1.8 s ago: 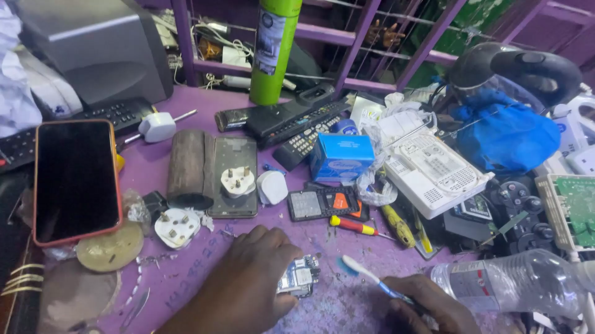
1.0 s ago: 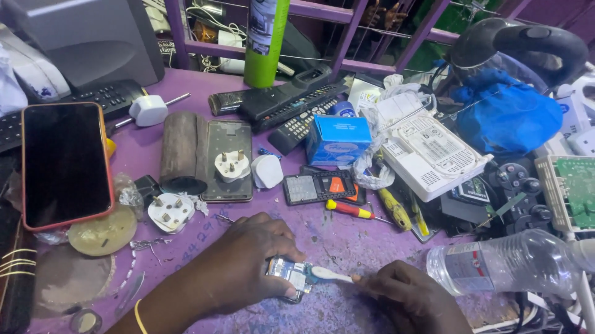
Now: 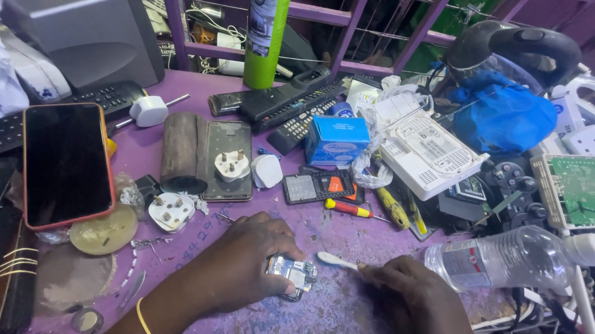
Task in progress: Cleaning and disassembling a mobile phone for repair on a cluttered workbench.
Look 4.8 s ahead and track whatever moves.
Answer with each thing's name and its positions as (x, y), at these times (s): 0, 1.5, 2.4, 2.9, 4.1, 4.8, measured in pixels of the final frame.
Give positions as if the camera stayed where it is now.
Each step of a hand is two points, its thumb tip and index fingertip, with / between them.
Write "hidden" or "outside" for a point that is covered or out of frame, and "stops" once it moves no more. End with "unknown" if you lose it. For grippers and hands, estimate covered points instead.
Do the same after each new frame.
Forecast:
blue and white toothbrush: (363, 269) (350, 209) (361, 209) (176, 298) (334, 261) (337, 245)
opened black keypad phone with circuit board: (287, 275) (286, 277) (244, 280) (244, 280) (279, 276) (285, 271)
left hand: (293, 296)/(303, 263) (288, 303)/(301, 262) (127, 245)/(133, 247) (106, 309)/(122, 272) (268, 297)/(294, 248) (274, 285)/(294, 237)
right hand: (386, 294)/(361, 273) (339, 217)/(340, 207) (349, 222)/(352, 219) (191, 326)/(183, 320) (321, 286)/(317, 260) (325, 271)/(317, 256)

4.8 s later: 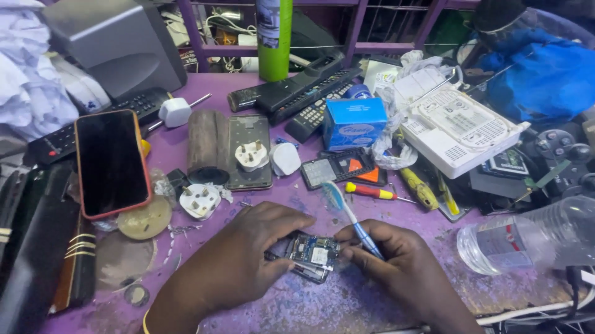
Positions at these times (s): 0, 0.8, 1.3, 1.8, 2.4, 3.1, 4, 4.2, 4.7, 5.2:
blue and white toothbrush: (358, 228) (331, 204) (330, 232) (340, 229) (372, 200) (342, 253) (333, 249) (327, 249) (330, 249) (323, 239)
opened black keypad phone with circuit board: (305, 254) (287, 249) (284, 243) (302, 235) (316, 222) (319, 219) (321, 211) stops
left hand: (295, 268)/(313, 221) (270, 250)/(287, 207) (243, 243)/(266, 199) (260, 241)/(279, 201) (270, 249)/(296, 226) (289, 250)/(296, 234) (285, 256)/(305, 235) (287, 259)/(304, 238) (282, 260)/(302, 237) (301, 269)/(306, 235)
right hand: (346, 254)/(338, 240) (326, 224)/(314, 214) (312, 273)/(323, 241) (331, 259)/(325, 224) (351, 232)/(366, 218) (323, 263)/(328, 249) (323, 250)/(318, 248) (314, 251)/(310, 247) (325, 254)/(309, 243) (324, 243)/(322, 243)

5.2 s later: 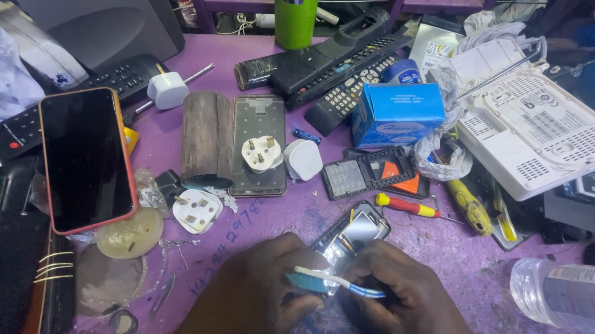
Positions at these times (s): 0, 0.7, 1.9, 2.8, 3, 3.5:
blue and white toothbrush: (349, 285) (349, 286) outside (375, 328) (389, 327) (368, 330)
opened black keypad phone with circuit board: (348, 239) (348, 246) (352, 268) (346, 262) stops
left hand: (316, 310)/(325, 271) (324, 314)/(312, 279) (318, 320)/(328, 305) (312, 297)/(322, 281) (310, 299)/(321, 284) (301, 291)/(312, 290)
right hand: (350, 296)/(345, 286) (346, 297)/(343, 285) outside/(385, 333) outside outside outside

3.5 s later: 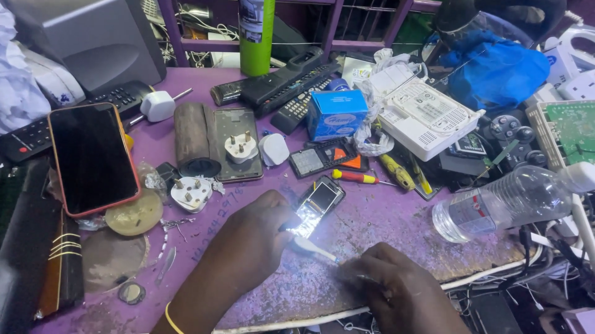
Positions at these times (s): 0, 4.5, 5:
blue and white toothbrush: (337, 261) (402, 208) (402, 208)
opened black keypad phone with circuit board: (314, 209) (336, 202) (336, 202)

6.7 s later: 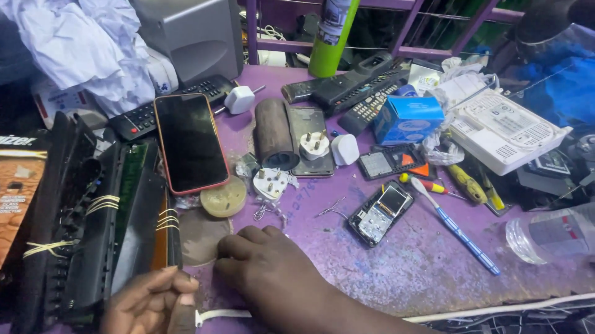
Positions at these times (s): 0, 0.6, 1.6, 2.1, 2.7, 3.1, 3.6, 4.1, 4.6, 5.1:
opened black keypad phone with circuit board: (381, 212) (381, 212) (366, 233) (375, 231) (375, 232) (375, 232) (376, 234) (376, 232) (377, 232) (377, 226)
small thin metal blade: hidden (288, 251) (307, 243) hidden hidden hidden hidden hidden hidden hidden
left hand: (187, 295)/(176, 270) (192, 297)/(184, 271) (356, 209)/(367, 197) (371, 229)/(358, 214) (378, 233)/(363, 220) (371, 225)/(359, 220) stops
right hand: (227, 282)/(231, 280) (293, 271)/(289, 252) (392, 233)/(366, 215) (392, 220)/(369, 203) (391, 209)/(382, 206) (387, 213)/(377, 205) (386, 217)/(382, 209) (389, 215)/(379, 205) (389, 221)/(383, 209) (407, 206)/(383, 181)

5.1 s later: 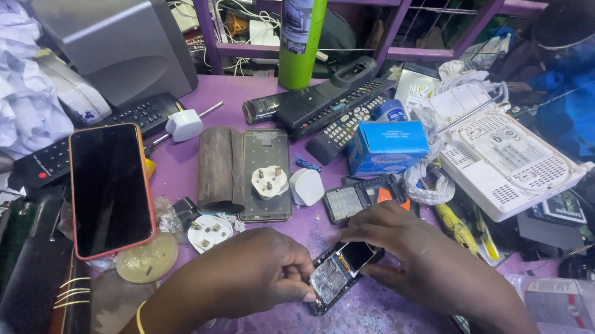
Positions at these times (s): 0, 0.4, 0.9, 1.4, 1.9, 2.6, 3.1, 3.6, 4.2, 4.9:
red and yellow screwdriver: (398, 229) (398, 229) (398, 229) (398, 229) hidden hidden hidden hidden hidden (411, 230)
left hand: (310, 301)/(297, 294) (311, 300)/(299, 293) (306, 303)/(302, 298) (305, 303)/(302, 289) (340, 329)/(350, 253) (339, 314)/(335, 260) (339, 316)/(337, 262) (339, 314)/(336, 264) (340, 315)/(337, 268) (338, 317)/(340, 263)
right hand: (359, 274)/(330, 241) (361, 271)/(331, 244) (372, 259)/(359, 239) (389, 260)/(368, 232) (360, 282)/(346, 245) (367, 252)/(358, 253) (359, 286)/(359, 256) (367, 253)/(358, 256) (365, 251)/(358, 254) (393, 227)/(386, 220)

